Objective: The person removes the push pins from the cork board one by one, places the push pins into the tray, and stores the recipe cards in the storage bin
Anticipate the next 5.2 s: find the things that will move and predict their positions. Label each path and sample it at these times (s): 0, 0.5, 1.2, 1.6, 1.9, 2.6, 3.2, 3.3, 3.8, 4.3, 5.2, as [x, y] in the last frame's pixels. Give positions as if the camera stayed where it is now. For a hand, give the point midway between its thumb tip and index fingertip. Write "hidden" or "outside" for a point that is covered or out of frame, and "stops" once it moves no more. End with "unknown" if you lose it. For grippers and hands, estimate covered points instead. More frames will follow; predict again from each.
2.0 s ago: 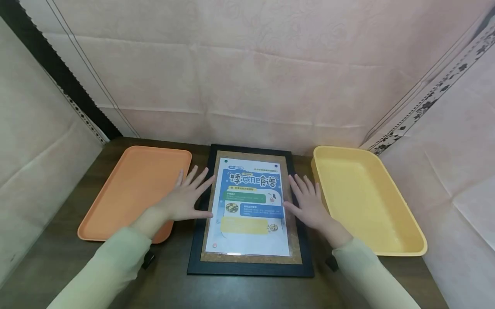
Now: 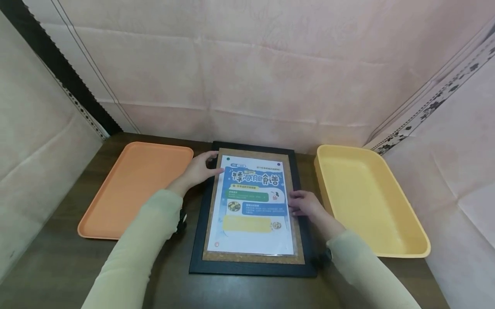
green push pin: [229, 159] [229, 159] hidden hidden hidden hidden hidden hidden [222, 157] [210, 152] [181, 153]
left hand: [219, 160] [226, 155] [226, 157] [226, 157] [227, 159] [225, 157] [224, 158] [224, 158] [221, 154] [209, 150] [178, 152]

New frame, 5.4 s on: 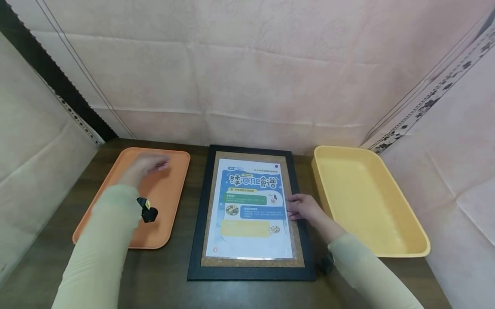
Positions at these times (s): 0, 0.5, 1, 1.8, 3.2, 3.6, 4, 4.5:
green push pin: [169, 159] [157, 166] [152, 173] stops
left hand: [168, 159] [154, 169] [149, 173] [152, 174] [203, 204] [210, 219] [214, 239] [215, 247]

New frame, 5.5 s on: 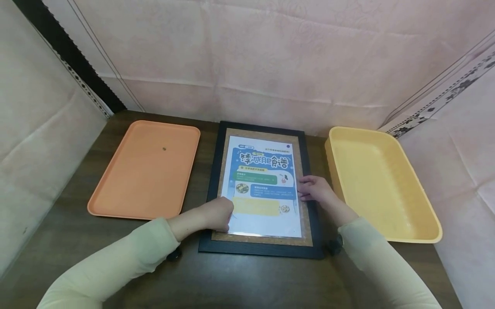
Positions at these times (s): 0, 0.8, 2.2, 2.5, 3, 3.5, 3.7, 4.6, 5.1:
pink push pin: hidden hidden hidden [228, 221] [227, 192] [216, 179] [212, 176] [186, 166] [173, 164]
left hand: [224, 226] [222, 224] [226, 228] [229, 220] [226, 193] [215, 179] [209, 176] [184, 164] [172, 162]

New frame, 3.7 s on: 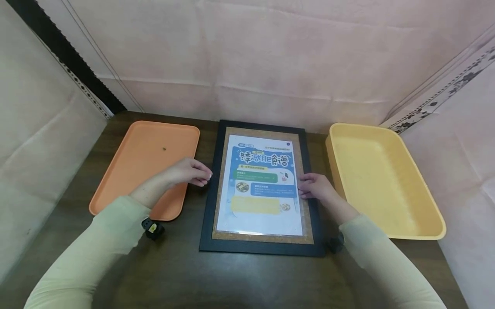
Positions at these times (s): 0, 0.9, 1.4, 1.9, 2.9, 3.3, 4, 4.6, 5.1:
pink push pin: [211, 175] [185, 166] [173, 164] [171, 161] [170, 163] stops
left hand: [208, 175] [184, 164] [171, 162] [167, 157] [167, 162] [167, 159] [203, 132] [239, 127] [266, 130]

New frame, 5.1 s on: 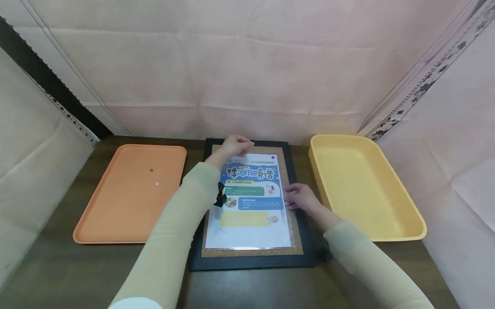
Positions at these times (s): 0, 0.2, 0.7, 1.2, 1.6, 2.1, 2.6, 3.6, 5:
purple push pin: [273, 157] [273, 157] [273, 157] hidden hidden hidden hidden [260, 158] [220, 161]
left hand: [250, 143] [254, 145] [266, 151] [272, 156] [271, 157] [270, 155] [269, 156] [259, 156] [217, 160]

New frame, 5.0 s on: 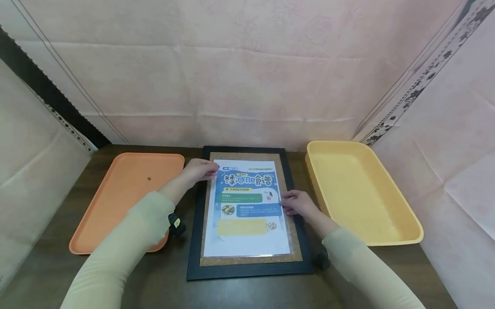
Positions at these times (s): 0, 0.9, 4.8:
purple push pin: [218, 167] [199, 176] hidden
left hand: [216, 166] [196, 174] unknown

